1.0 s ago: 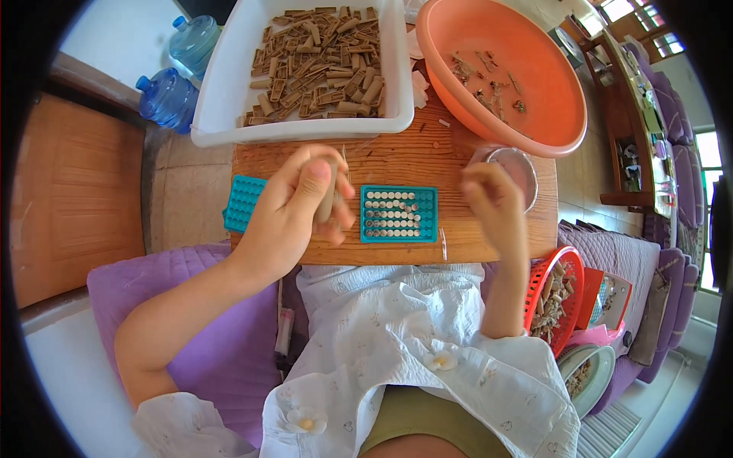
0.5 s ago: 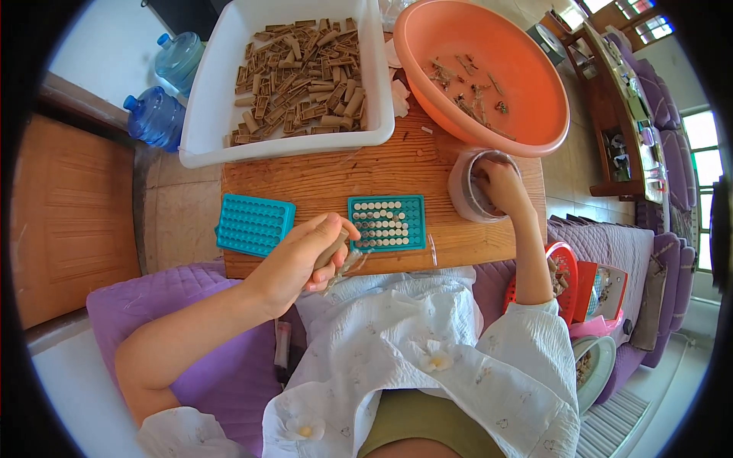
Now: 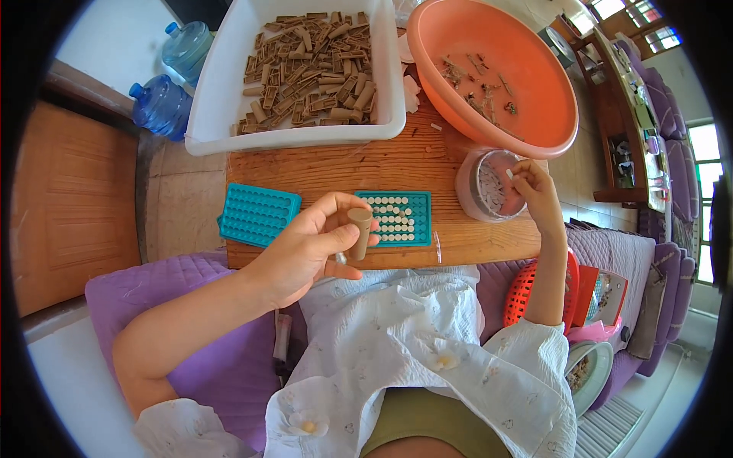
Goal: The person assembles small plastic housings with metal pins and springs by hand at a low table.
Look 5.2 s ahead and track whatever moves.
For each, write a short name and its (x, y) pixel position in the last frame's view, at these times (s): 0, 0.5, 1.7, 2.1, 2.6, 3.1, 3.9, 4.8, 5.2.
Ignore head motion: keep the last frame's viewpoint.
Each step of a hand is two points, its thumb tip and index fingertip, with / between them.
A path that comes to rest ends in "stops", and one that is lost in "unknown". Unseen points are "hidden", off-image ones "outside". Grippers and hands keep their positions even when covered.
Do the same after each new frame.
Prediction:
brown cylindrical housing with LED: (359, 232) (344, 211) (350, 226) (355, 244) hidden hidden hidden hidden hidden
small white plastic piece: (510, 174) (452, 175) (364, 205) hidden hidden hidden hidden hidden hidden
brown plastic housing shell: hidden hidden hidden hidden hidden hidden (311, 68) (314, 207) (320, 229)
left hand: (358, 226)/(366, 209) (333, 190)/(347, 196) (344, 203)/(358, 213) (357, 221)/(372, 228) (295, 143)/(301, 134) (302, 98)/(306, 86) (311, 76)/(314, 67) (343, 218)/(346, 201) (345, 236)/(350, 218)
right hand: (514, 179)/(510, 174) (450, 171)/(448, 166) (363, 209)/(366, 207) (373, 233)/(372, 217) (582, 277)/(581, 269) (523, 116)/(519, 104) (509, 38)/(508, 35) (501, 82)/(502, 76) (474, 72)/(479, 64)

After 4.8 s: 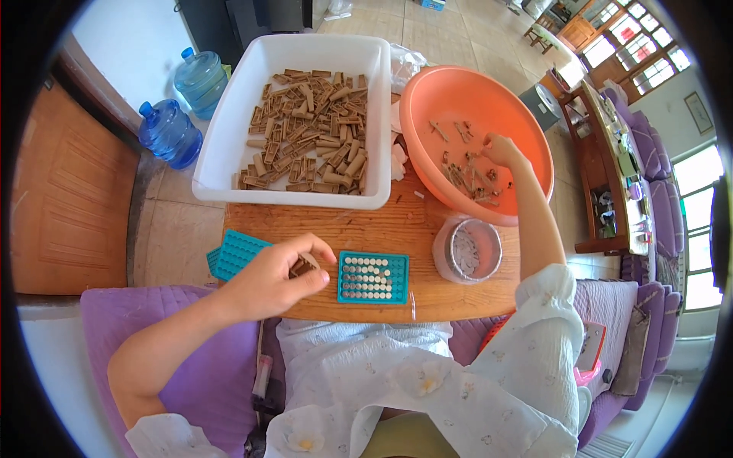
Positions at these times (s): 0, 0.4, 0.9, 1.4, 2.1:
brown plastic housing shell: (302, 267) (306, 285) (315, 273) (339, 295) (312, 303)
thin LED and spring component: hidden (462, 137) (494, 97) (369, 293) (338, 303)
left hand: (326, 279)/(330, 264) (326, 293)/(332, 278) (331, 282)/(331, 273) (362, 306)/(363, 288) (341, 313)/(336, 301)
right hand: (482, 149)/(484, 142) (458, 137)/(464, 129) (516, 83)/(514, 86) (366, 296)/(372, 283) (349, 305)/(344, 291)

